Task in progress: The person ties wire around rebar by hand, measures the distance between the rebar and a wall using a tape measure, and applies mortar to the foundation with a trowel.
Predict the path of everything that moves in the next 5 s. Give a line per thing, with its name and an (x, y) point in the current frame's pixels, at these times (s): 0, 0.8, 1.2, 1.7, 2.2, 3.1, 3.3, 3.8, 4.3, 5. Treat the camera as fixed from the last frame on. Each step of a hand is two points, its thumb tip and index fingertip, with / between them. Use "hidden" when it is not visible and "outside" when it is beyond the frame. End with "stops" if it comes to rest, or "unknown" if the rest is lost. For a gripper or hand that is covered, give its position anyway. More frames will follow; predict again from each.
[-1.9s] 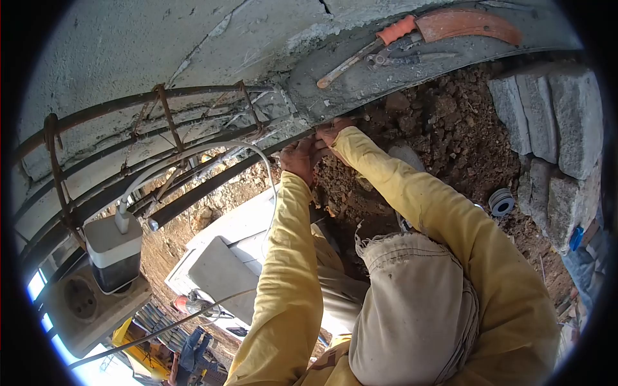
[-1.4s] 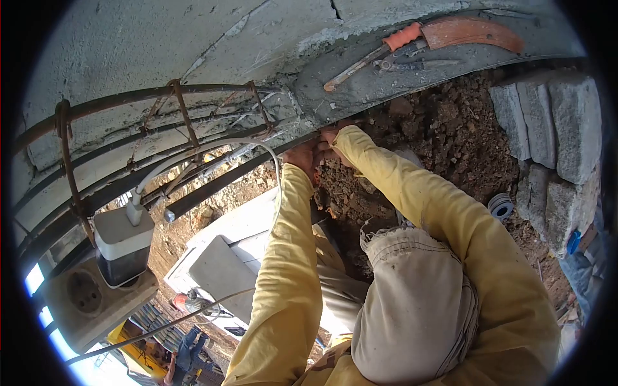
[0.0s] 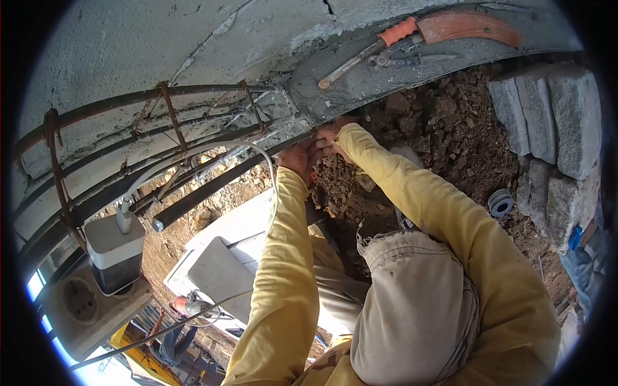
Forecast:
left hand: (311, 138)/(315, 136) (312, 138)/(313, 139) (311, 138)/(312, 138) (313, 135)/(316, 135) (314, 136)/(317, 136) (309, 224)/(298, 212) (283, 291)/(269, 284) (282, 306)/(286, 299) (327, 351)/(330, 341) (359, 370)/(351, 364)
right hand: (320, 132)/(322, 126) (317, 133)/(318, 132) (318, 135)/(323, 132) (319, 129)/(317, 126) (317, 131)/(316, 131) (342, 153)/(344, 152) (364, 164)/(364, 162) (361, 188)/(365, 187) (411, 190)/(414, 192) (478, 315)/(478, 312)

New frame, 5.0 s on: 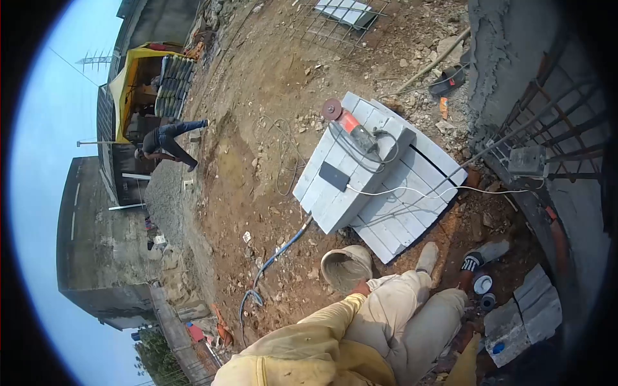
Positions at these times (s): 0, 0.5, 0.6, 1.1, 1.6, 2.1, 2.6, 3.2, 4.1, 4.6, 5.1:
teal tape measure: hidden (356, 315) (360, 313) (364, 332) (340, 309) (415, 307) (418, 336) (432, 323) (507, 278) (528, 204) (527, 188)
left hand: (369, 286)/(364, 278) (355, 324)/(356, 310) (360, 325)/(362, 313) (369, 337)/(374, 323) (340, 316)/(335, 305) (416, 318)/(418, 297) (434, 337)/(443, 320) (431, 328)/(438, 312) (511, 270)/(510, 265) (533, 202)/(532, 196) (531, 187)/(531, 183)
right hand: (476, 309)/(473, 310) (488, 307)/(485, 307) (490, 306)/(488, 306) (508, 292)/(507, 291) (508, 294)/(506, 294) (432, 308)/(427, 302) (431, 335)/(427, 320) (439, 326)/(439, 317) (505, 269)/(504, 268) (513, 236)/(508, 234) (479, 262)/(475, 267)

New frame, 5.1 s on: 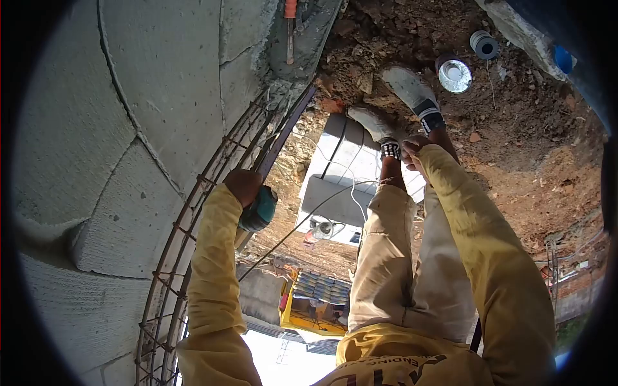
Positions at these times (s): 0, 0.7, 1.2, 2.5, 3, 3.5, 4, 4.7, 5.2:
teal tape measure: (259, 208) (253, 211) (249, 210) (253, 219) (259, 207) (259, 207) (260, 209) (260, 214) (260, 208)
left hand: (257, 184)/(254, 185) (256, 185)/(254, 184) (255, 181)/(252, 188) (257, 178)/(257, 188) (258, 175)/(260, 187) (259, 173)/(259, 189) (257, 175)/(259, 188) (260, 169)/(259, 185) (259, 170)/(259, 185)
right hand: (401, 143)/(409, 149) (390, 143)/(388, 147) (394, 140)/(395, 146) (317, 85)/(316, 82) (316, 78)/(315, 78) (314, 78)/(313, 80) (315, 75)/(311, 79) stops

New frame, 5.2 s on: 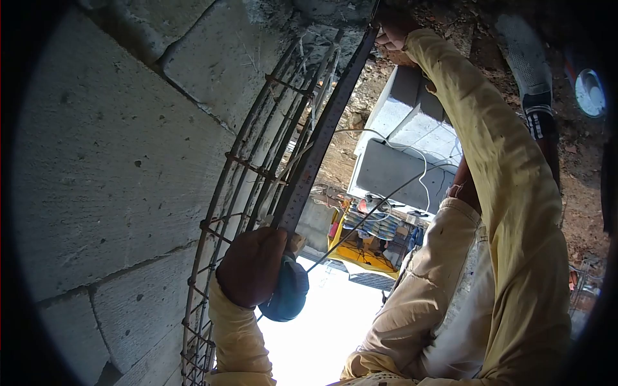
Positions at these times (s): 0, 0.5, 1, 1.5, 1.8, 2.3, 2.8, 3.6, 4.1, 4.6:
left hand: (282, 240)/(286, 246) (284, 239)/(287, 247) (282, 239)/(286, 246) (280, 238)/(287, 248) (282, 236)/(289, 248) (284, 237)/(289, 252) (292, 241)/(297, 256) (285, 243)/(289, 252) (283, 243)/(289, 252) (286, 246)/(284, 247)
right hand: (373, 9)/(374, 20) (379, 17)/(371, 21) (383, 17)/(369, 24) (384, 15)/(371, 19) (381, 18)/(373, 21) (381, 19)/(373, 24) (376, 22)/(367, 24) (374, 32)/(370, 35) (384, 22)/(374, 26) (379, 31)/(375, 32)

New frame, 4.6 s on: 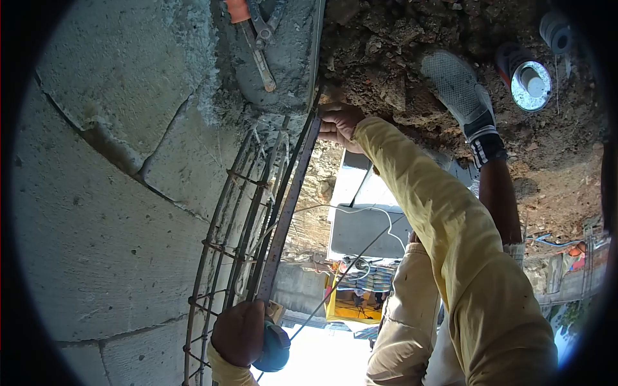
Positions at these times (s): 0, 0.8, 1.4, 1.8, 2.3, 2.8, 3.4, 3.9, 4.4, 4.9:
teal tape measure: (273, 348) (273, 347) (264, 347) (266, 346) outside outside outside outside outside outside
left hand: (260, 313)/(260, 313) (258, 309)/(256, 305) (252, 311)/(252, 301) (253, 312)/(252, 298) (314, 384)/(314, 373) outside outside outside/(438, 381) outside outside
right hand: (318, 112)/(316, 112) (316, 110)/(312, 107) (317, 109)/(316, 95) (317, 112)/(312, 110) (393, 164)/(391, 158) (543, 341)/(543, 342) (523, 362)/(523, 359) unknown

